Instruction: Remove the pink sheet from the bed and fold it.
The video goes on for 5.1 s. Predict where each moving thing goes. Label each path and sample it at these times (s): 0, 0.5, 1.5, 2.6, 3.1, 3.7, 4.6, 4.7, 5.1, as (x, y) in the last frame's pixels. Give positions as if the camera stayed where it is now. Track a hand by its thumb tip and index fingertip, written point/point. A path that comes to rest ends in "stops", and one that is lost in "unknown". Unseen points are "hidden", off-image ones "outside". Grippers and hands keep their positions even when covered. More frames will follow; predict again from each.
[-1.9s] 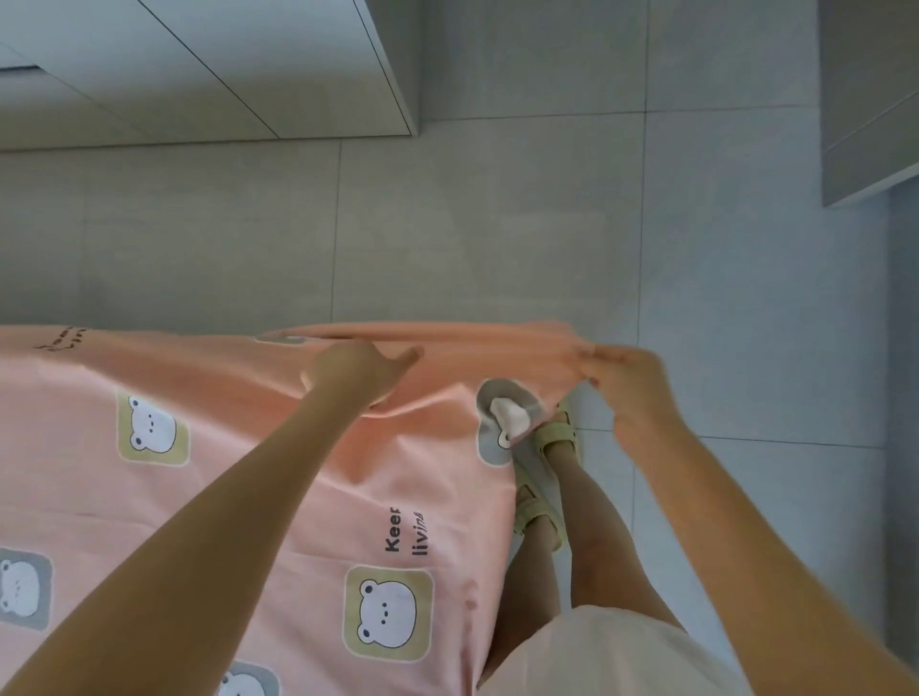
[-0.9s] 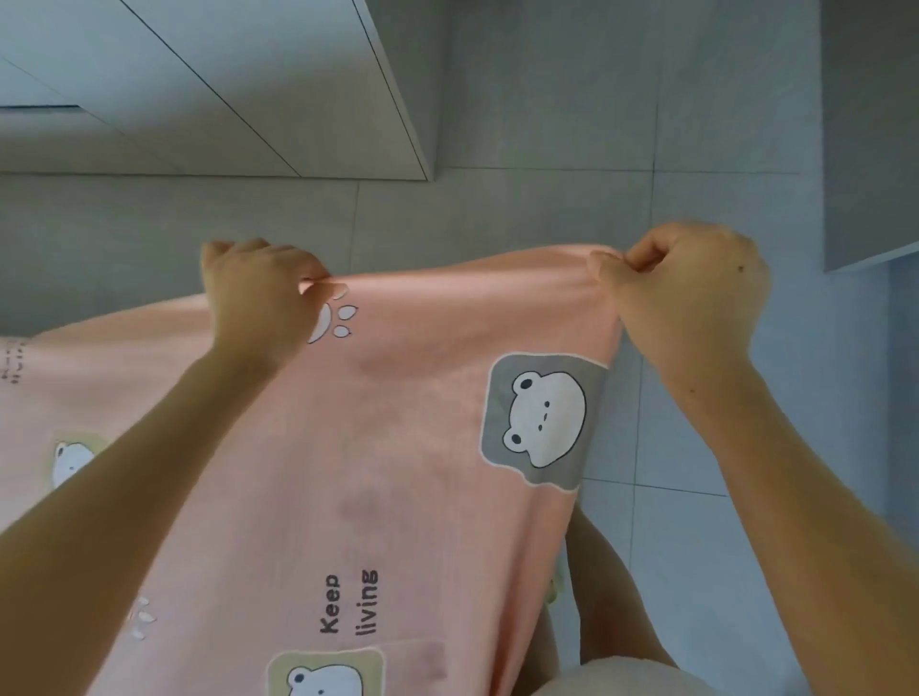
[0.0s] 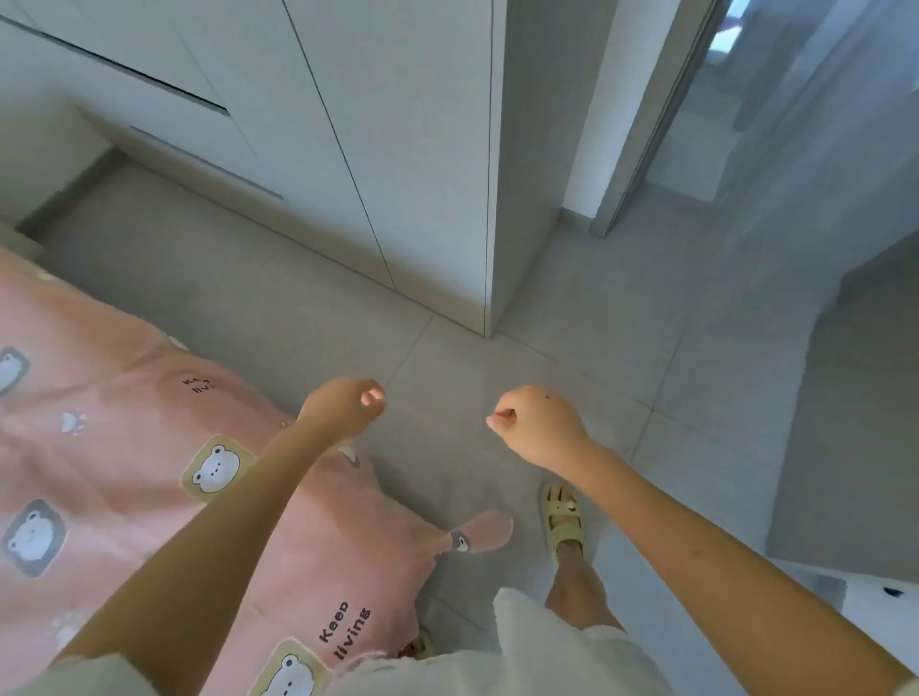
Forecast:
pink bear-print bed sheet: (144, 488) (144, 488) (144, 488) (144, 488) (144, 488) outside outside outside outside
left hand: (377, 401)/(381, 399) (240, 191)/(248, 196) outside outside outside outside outside outside outside
right hand: (494, 413)/(507, 425) (370, 197)/(393, 211) outside outside outside outside outside outside outside

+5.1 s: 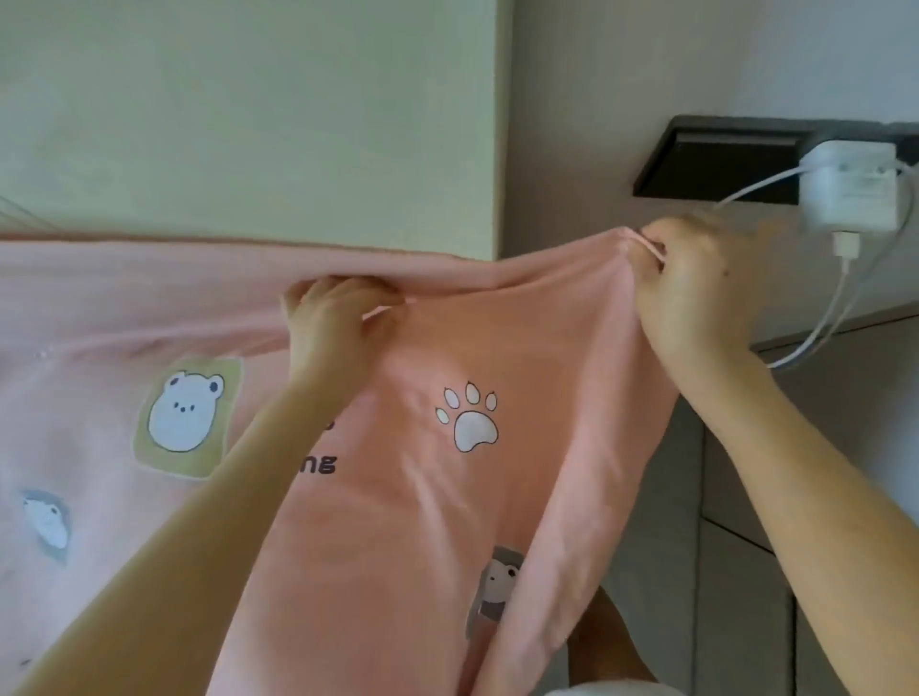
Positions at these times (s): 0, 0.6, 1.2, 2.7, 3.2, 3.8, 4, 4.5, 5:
pink bear-print bed sheet: (352, 452) (17, 676) (166, 488) (166, 488) outside outside hidden hidden hidden
left hand: (400, 306)/(395, 309) (258, 621)/(253, 593) unknown
right hand: (643, 242)/(643, 258) (484, 436)/(470, 437) outside outside outside outside outside unknown

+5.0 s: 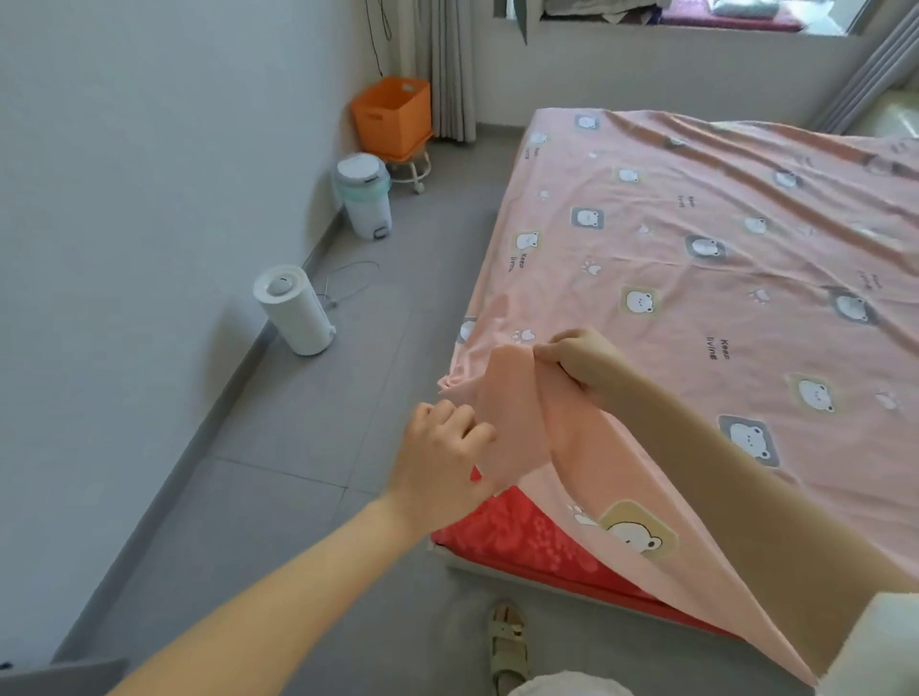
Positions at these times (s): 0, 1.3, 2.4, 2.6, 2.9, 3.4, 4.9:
pink bear-print bed sheet: (704, 330) (595, 292) (528, 123) (521, 103) (527, 68) (563, 53) (558, 64)
left hand: (513, 472)/(477, 444) (389, 262)/(357, 265) (374, 56)/(376, 65) (393, 28)/(395, 39) (429, 25)/(425, 28) (477, 30)/(472, 39) (498, 88)/(496, 90)
right hand: (531, 355)/(540, 357) (568, 419)/(564, 432) (599, 59)/(602, 68) (596, 28)/(601, 35) (595, 33)/(598, 42) (602, 23)/(606, 33) (594, 58)/(596, 63)

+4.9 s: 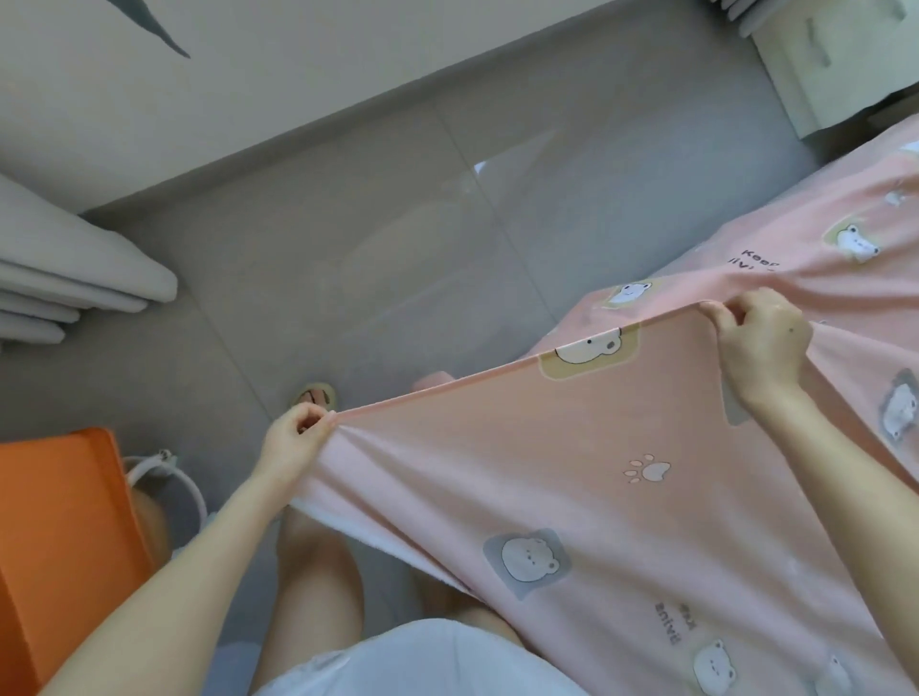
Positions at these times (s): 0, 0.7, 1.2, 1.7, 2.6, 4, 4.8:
pink bear-print bed sheet: (675, 474) (561, 391) (748, 452) (748, 452) (819, 440) (855, 363) (885, 300)
left hand: (333, 416)/(333, 427) (273, 360)/(258, 352) (332, 311)/(337, 304) (534, 228)/(534, 230) (852, 135)/(859, 139) outside outside
right hand: (710, 300)/(724, 321) (489, 233)/(500, 231) (609, 325)/(602, 318) (724, 354)/(706, 370) outside outside outside

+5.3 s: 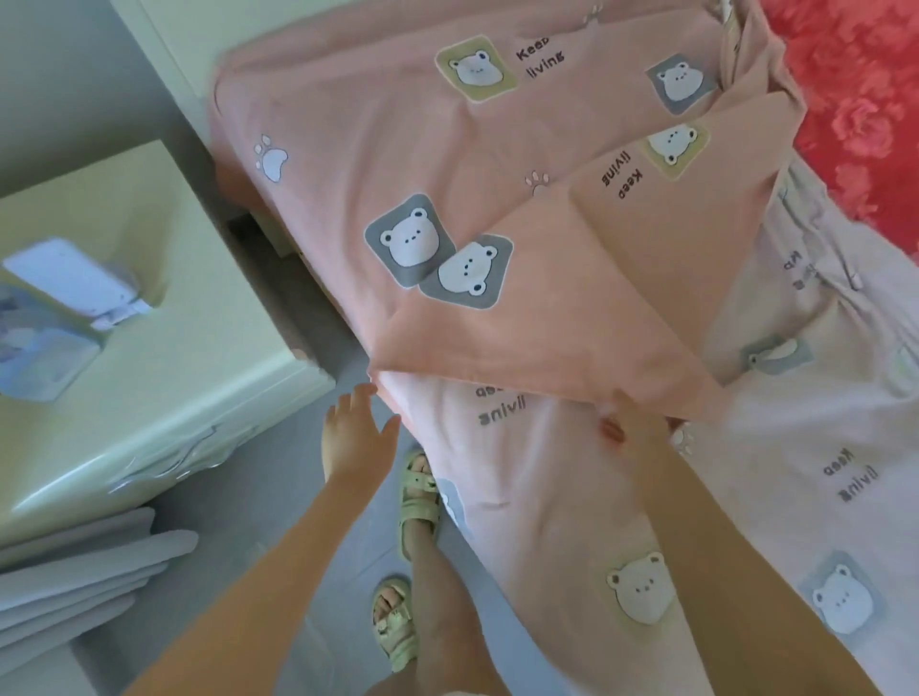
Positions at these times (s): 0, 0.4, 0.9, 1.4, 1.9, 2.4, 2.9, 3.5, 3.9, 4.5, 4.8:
pink bear-print bed sheet: (589, 330) (566, 282) (510, 164) (503, 222) (525, 263) (521, 276) (517, 254) (461, 237) (465, 239) stops
left hand: (389, 415)/(371, 388) (380, 341)/(381, 342) (116, 95)/(192, 105) (193, 153)/(191, 162) (162, 124)/(149, 121) (152, 151)/(143, 139) (82, 161)/(66, 135) (117, 76)/(112, 55) (112, 127)/(119, 114) (208, 76)/(202, 90) (185, 99)/(194, 110)

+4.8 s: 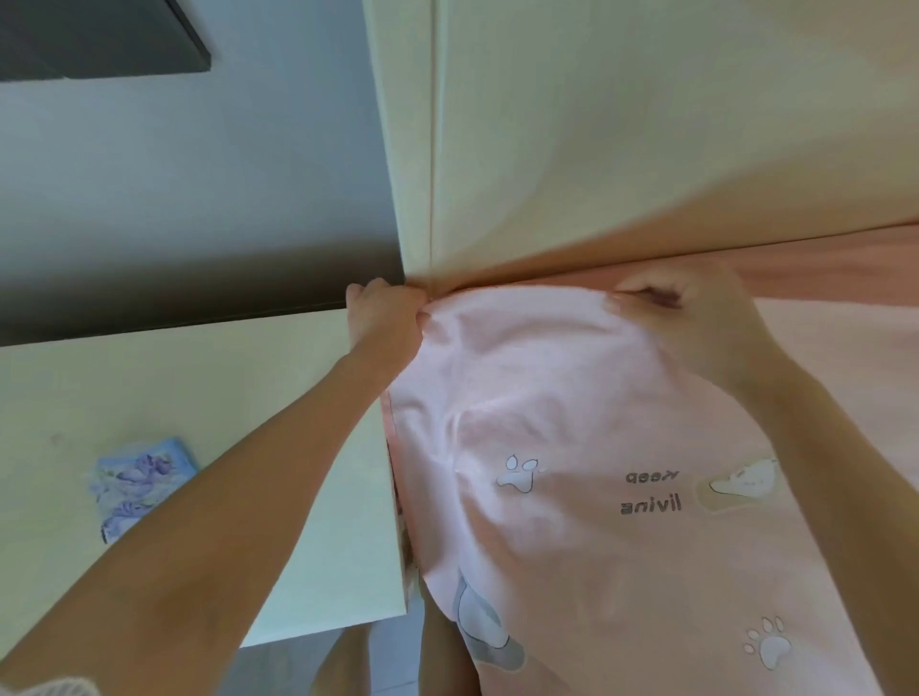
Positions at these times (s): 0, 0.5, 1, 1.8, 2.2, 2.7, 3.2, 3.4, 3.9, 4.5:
pink bear-print bed sheet: (632, 474) (618, 493) (655, 483) (641, 457) (681, 490) (681, 490) (710, 439) (722, 431) (751, 417) (771, 394)
left hand: (418, 306)/(422, 314) (403, 311)/(415, 288) (480, 283)/(476, 298) (514, 338)/(505, 274) (580, 357)/(568, 319) (890, 392)/(866, 375) outside outside outside outside
right hand: (602, 300)/(604, 310) (494, 286)/(503, 291) (590, 308)/(596, 305) (726, 298)/(758, 238) (823, 547)/(840, 513) outside (896, 520)/outside (891, 516)/outside (906, 518)/outside outside

